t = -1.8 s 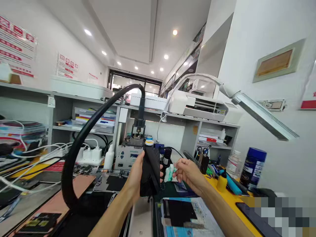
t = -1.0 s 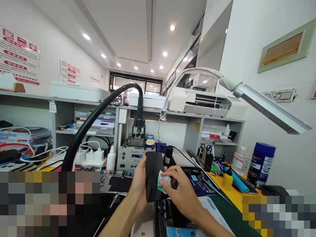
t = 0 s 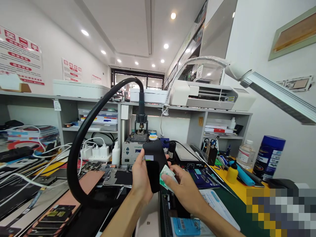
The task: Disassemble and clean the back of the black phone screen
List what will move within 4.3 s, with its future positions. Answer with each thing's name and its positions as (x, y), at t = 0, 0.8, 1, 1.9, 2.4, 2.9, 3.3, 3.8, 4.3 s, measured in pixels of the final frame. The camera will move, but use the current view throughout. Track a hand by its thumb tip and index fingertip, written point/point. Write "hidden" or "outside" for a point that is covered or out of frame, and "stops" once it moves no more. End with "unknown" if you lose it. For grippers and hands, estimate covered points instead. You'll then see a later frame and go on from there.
black phone: (156, 167) (158, 165) (159, 165) (171, 177) (175, 184) (172, 181) (167, 174) (175, 184) (175, 187)
white and green cleaning cloth: (167, 178) (164, 189) (160, 191) (181, 166) (183, 160) (166, 178) (163, 197) (172, 172) (181, 166)
left hand: (148, 150)/(162, 149) (146, 149)/(163, 150) (148, 150)/(164, 149) (166, 155)/(177, 160) (171, 159)/(185, 166) (166, 157)/(173, 156) (161, 153)/(171, 154) (169, 158)/(181, 160) (170, 158)/(187, 165)
right hand: (163, 174)/(165, 178) (161, 186)/(162, 173) (158, 190)/(161, 173) (179, 159)/(179, 155) (182, 153)/(181, 152) (164, 175)/(171, 158) (161, 199)/(169, 156) (169, 167)/(175, 162) (177, 160)/(178, 166)

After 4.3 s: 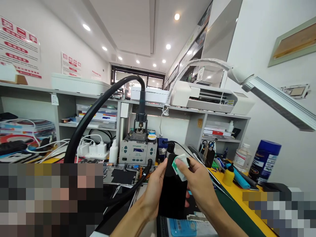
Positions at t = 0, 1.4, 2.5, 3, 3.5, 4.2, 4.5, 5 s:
black phone: (173, 188) (171, 187) (171, 183) (172, 186) (176, 189) (176, 190) (175, 189) (164, 172)
white and green cleaning cloth: (180, 167) (169, 175) (176, 169) (176, 168) (180, 164) (183, 164) (174, 166) (160, 190)
left hand: (169, 159)/(186, 166) (168, 158)/(184, 166) (166, 154)/(180, 157) (168, 158)/(186, 166) (172, 160)/(190, 165) (172, 159)/(194, 177) (169, 158)/(187, 162) (156, 150)/(175, 156)
right hand: (176, 160)/(176, 167) (166, 170)/(176, 153) (173, 163)/(178, 181) (172, 161)/(178, 178) (176, 158)/(178, 164) (177, 158)/(178, 165) (169, 159)/(169, 164) (155, 188)/(163, 169)

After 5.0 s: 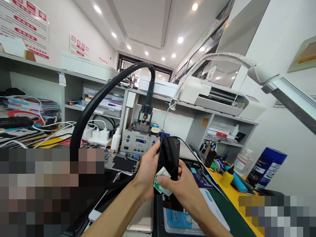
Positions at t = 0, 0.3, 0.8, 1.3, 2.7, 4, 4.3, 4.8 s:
black phone: (168, 165) (166, 164) (163, 162) (166, 165) (167, 166) (164, 162) (165, 162) (162, 162)
white and green cleaning cloth: (162, 181) (160, 187) (171, 187) (175, 179) (184, 190) (181, 181) (190, 165) (169, 175)
left hand: (162, 142)/(180, 150) (159, 140)/(178, 148) (156, 139)/(175, 147) (162, 141)/(176, 147) (161, 143)/(177, 151) (156, 140)/(175, 151) (156, 140)/(174, 151) (155, 142)/(171, 150)
right hand: (158, 178)/(165, 161) (155, 185)/(165, 161) (165, 183)/(165, 161) (170, 173)/(172, 173) (176, 189)/(174, 171) (176, 176)/(176, 179) (187, 158)/(187, 165) (168, 173)/(168, 184)

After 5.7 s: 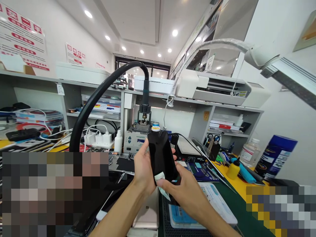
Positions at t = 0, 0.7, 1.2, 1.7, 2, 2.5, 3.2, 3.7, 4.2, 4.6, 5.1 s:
black phone: (162, 157) (163, 159) (168, 162) (167, 161) (167, 162) (173, 169) (174, 169) (171, 165) (174, 169) (176, 172) (173, 169)
white and green cleaning cloth: (162, 185) (177, 181) (171, 174) (168, 189) (176, 183) (186, 159) (173, 179) (165, 192) (173, 163) (179, 155) (185, 154)
left hand: (151, 140)/(171, 145) (153, 141)/(172, 147) (159, 142)/(175, 146) (158, 142)/(174, 147) (160, 143)/(175, 149) (169, 145)/(183, 151) (167, 145)/(176, 145) (164, 143)/(174, 144) unknown
right hand: (160, 180)/(160, 168) (172, 176)/(171, 170) (168, 167)/(171, 159) (165, 184)/(166, 163) (172, 177)/(173, 166) (186, 150)/(185, 157) (170, 175)/(172, 155) (166, 193)/(174, 144) (170, 157)/(177, 145) (180, 145)/(182, 154) (186, 145)/(186, 157)

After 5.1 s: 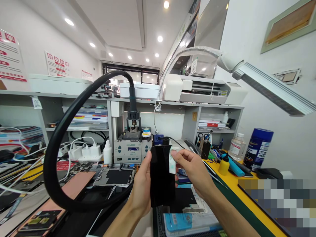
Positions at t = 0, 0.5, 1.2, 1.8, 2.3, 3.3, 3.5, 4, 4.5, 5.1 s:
black phone: (163, 176) (168, 180) (164, 178) (160, 173) (159, 170) (164, 178) (163, 178) (160, 173) (158, 171) (162, 173)
white and green cleaning cloth: (173, 159) (164, 163) (175, 160) (167, 200) (156, 200) (173, 158) (173, 160) (170, 187) (164, 201) (157, 193)
left hand: (154, 152)/(169, 152) (160, 158)/(165, 151) (156, 152)/(170, 153) (151, 150)/(169, 154) (150, 149)/(165, 151) (156, 152)/(175, 159) (156, 152)/(170, 156) (152, 150)/(169, 155) (148, 148)/(167, 153) (153, 151)/(165, 149)
right hand: (173, 150)/(175, 161) (162, 156)/(166, 153) (173, 151)/(176, 161) (163, 201)/(163, 177) (153, 199)/(162, 154) (171, 148)/(171, 152) (171, 151)/(171, 153) (166, 184)/(167, 176) (161, 203)/(160, 173) (154, 189)/(159, 161)

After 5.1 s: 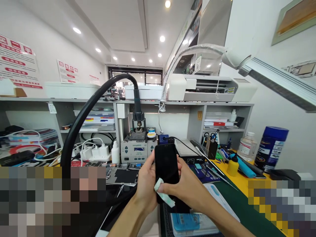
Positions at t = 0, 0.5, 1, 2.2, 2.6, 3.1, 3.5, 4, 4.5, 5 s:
black phone: (167, 172) (171, 178) (169, 177) (161, 168) (160, 169) (158, 167) (149, 161) (144, 158) (145, 160) (152, 163)
white and green cleaning cloth: (163, 193) (165, 170) (176, 159) (172, 176) (159, 192) (160, 200) (160, 207) (162, 207) (165, 210) (163, 180)
left hand: (158, 151)/(170, 150) (162, 157)/(169, 151) (162, 153)/(175, 154) (151, 147)/(168, 149) (148, 148)/(167, 149) (146, 146)/(166, 148) (135, 144)/(156, 142) (129, 143)/(149, 140) (131, 142)/(154, 142) (138, 144)/(159, 145)
right hand: (161, 188)/(165, 161) (162, 161)/(166, 155) (174, 149)/(177, 161) (168, 169)/(171, 168) (158, 185)/(163, 170) (166, 195)/(164, 183) (178, 188)/(177, 183) (165, 215)/(164, 208) (171, 211)/(171, 213) (167, 181)/(167, 186)

